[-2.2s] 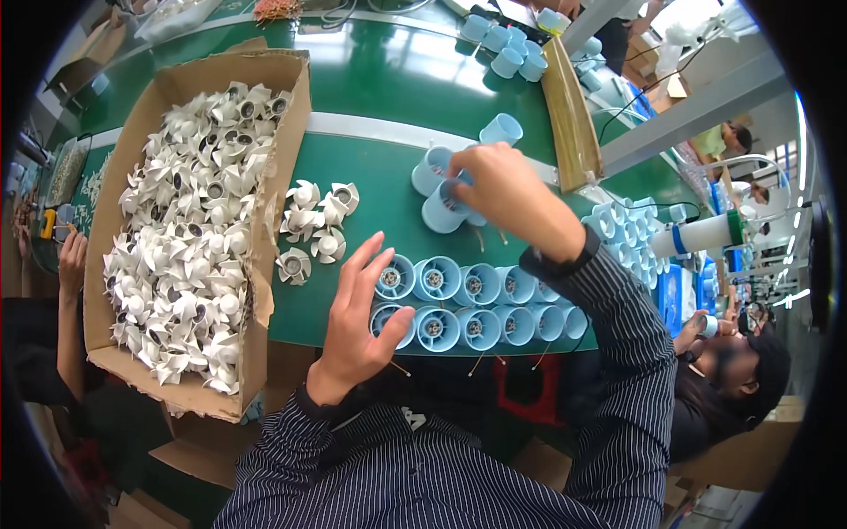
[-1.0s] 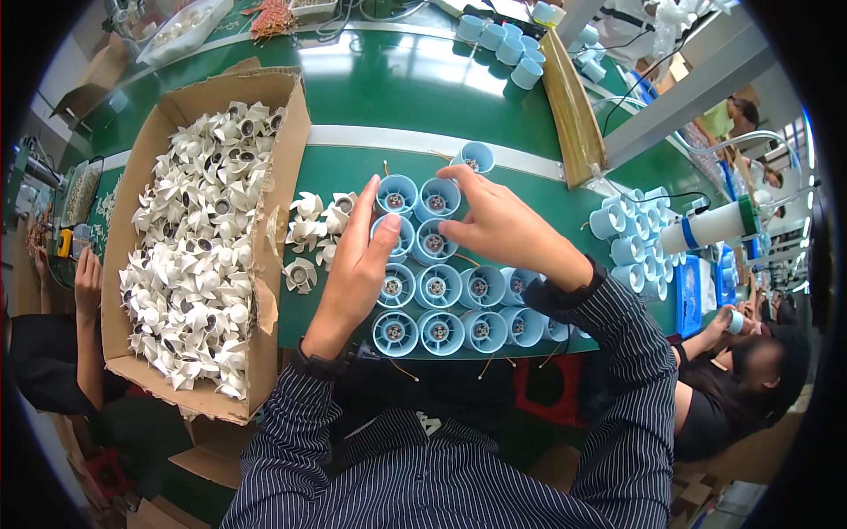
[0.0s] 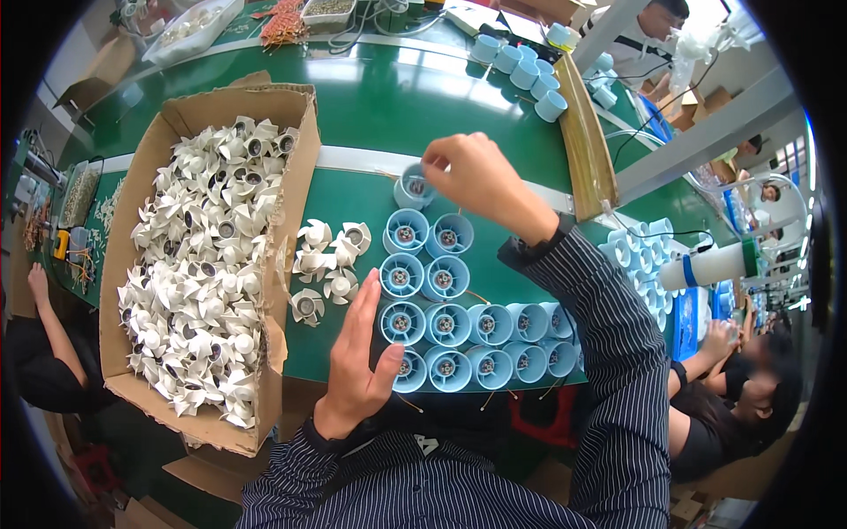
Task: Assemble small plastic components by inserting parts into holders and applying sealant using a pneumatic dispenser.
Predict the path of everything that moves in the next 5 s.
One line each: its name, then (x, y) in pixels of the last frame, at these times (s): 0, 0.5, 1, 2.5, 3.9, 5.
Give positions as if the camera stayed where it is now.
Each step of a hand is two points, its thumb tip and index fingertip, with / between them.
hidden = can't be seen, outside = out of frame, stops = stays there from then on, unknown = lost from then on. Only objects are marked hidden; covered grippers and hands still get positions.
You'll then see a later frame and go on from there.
light blue plastic housing: (551, 106) (541, 87) (478, 146) (449, 197) stops
bunch of light blue plastic housings: (529, 71) (529, 71) (529, 71) (535, 81) (541, 138) (504, 260)
right hand: (431, 160)/(435, 154) (524, 108)/(532, 92) (494, 138)/(489, 122) (545, 75)/(550, 67) (544, 126)/(542, 121) (503, 244)/(504, 230)

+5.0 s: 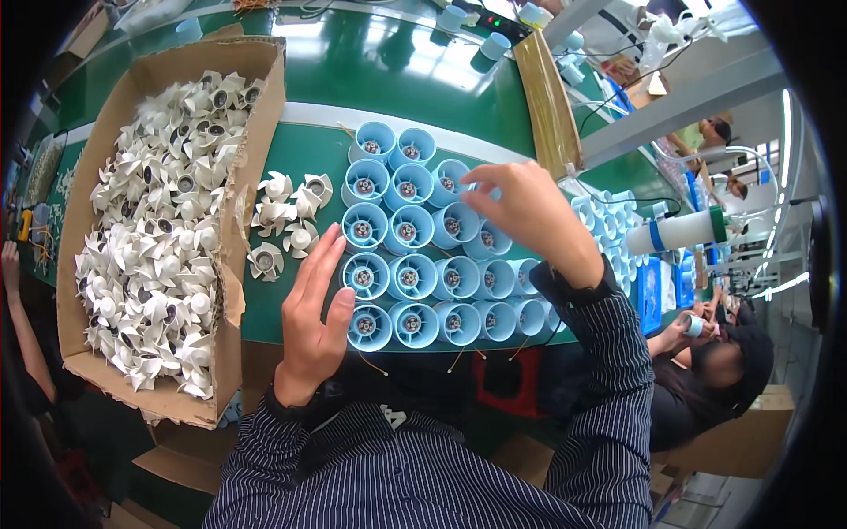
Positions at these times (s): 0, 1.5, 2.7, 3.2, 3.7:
bunch of light blue plastic housings: (476, 34) (512, 65) (460, 50) (466, 76) (486, 101)
left hand: (348, 289)/(341, 238) (345, 308)/(329, 260) (347, 303)/(339, 260) (346, 291)/(339, 253) (345, 288)/(339, 249)
right hand: (468, 197)/(469, 185) (517, 49)/(511, 41) (462, 43)/(453, 33) (478, 69)/(471, 62) (501, 96)/(492, 88)

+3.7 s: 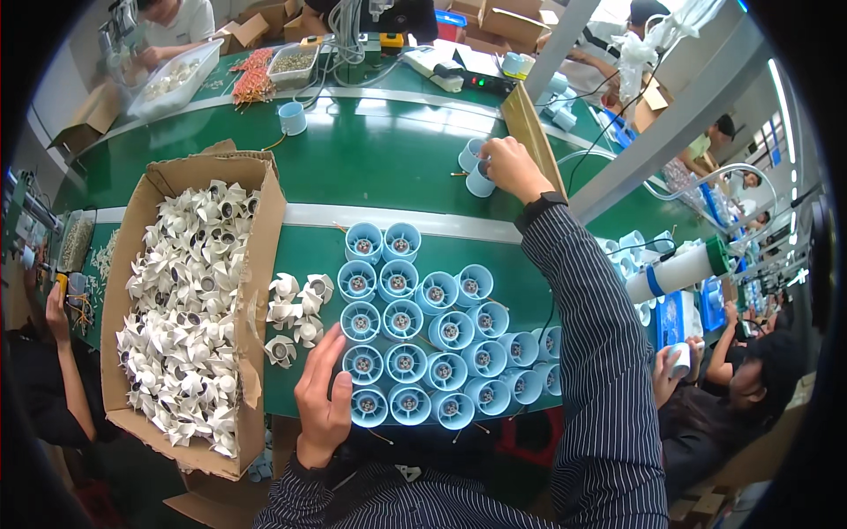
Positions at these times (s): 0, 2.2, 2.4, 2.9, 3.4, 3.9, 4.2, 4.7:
bunch of light blue plastic housings: (479, 168) (496, 165) (497, 164) (425, 133) (417, 130) (458, 171) (514, 242) (519, 292)
right hand: (491, 162)/(482, 155) (511, 162)/(507, 155) (509, 161)/(506, 154) (436, 132)/(438, 122) (436, 127)/(429, 113) (467, 158)/(457, 151) (523, 241)/(517, 228) (524, 301)/(523, 285)

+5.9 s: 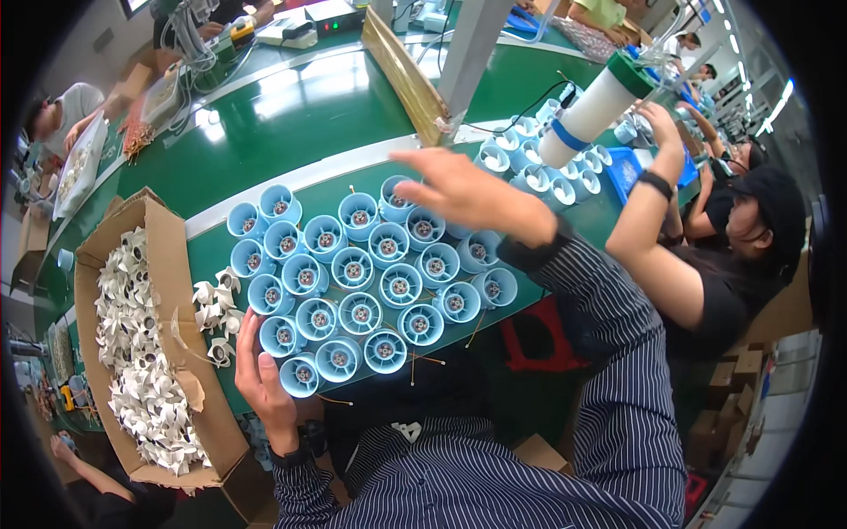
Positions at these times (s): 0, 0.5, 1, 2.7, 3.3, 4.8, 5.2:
white sealant dispenser with green cap: (592, 112) (592, 112) (593, 111) (566, 232) (566, 237) (543, 199) (547, 202)
left hand: (260, 354)/(253, 317) (259, 354)/(251, 316) (249, 355)/(245, 317) stops
right hand: (400, 197)/(395, 161) (471, 222)/(478, 182) (578, 118)/(577, 101) (521, 260)/(532, 229) (518, 262)/(531, 233) (508, 220)/(517, 194) (504, 219)/(522, 191)

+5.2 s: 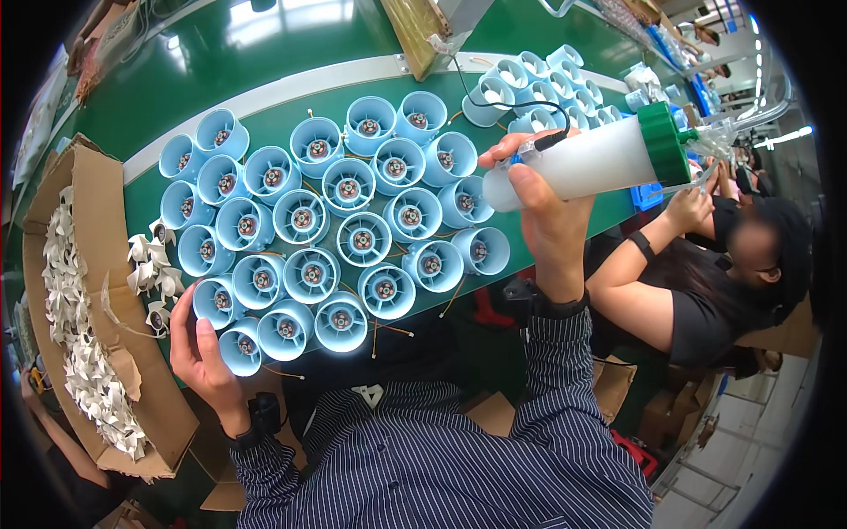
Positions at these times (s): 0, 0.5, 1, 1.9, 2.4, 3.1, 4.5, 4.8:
white sealant dispenser with green cap: (589, 160) (590, 162) (603, 149) (561, 98) (564, 102) (578, 91) (517, 42) (517, 43)
right hand: (507, 168)/(533, 137) (510, 172)/(529, 140) (520, 162)/(539, 127) (484, 117)/(498, 87) (484, 115)/(499, 85) (499, 101)/(508, 76) (447, 65)/(458, 47) (445, 67)/(460, 47)

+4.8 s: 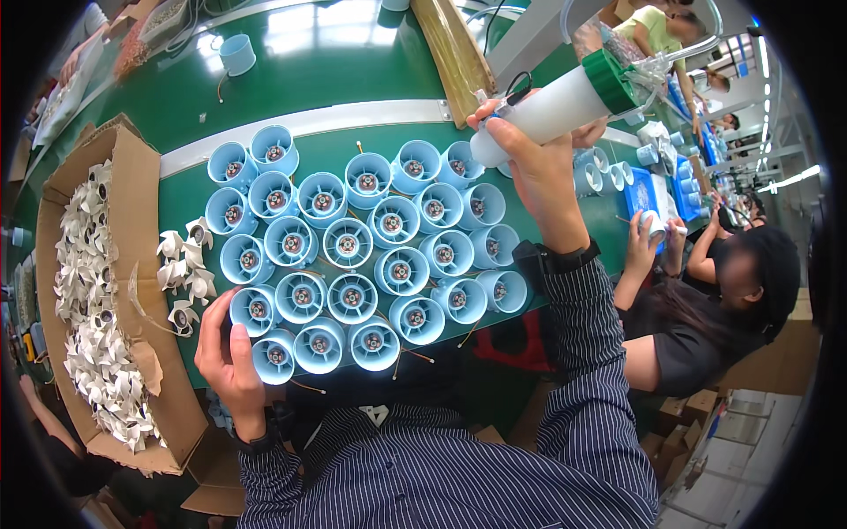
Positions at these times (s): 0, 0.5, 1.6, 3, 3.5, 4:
white sealant dispenser with green cap: (553, 108) (565, 101) (511, 95) (539, 146) stops
right hand: (490, 123)/(503, 106) (496, 115)/(509, 98) (439, 123)/(453, 100) (467, 176)/(479, 140) unknown

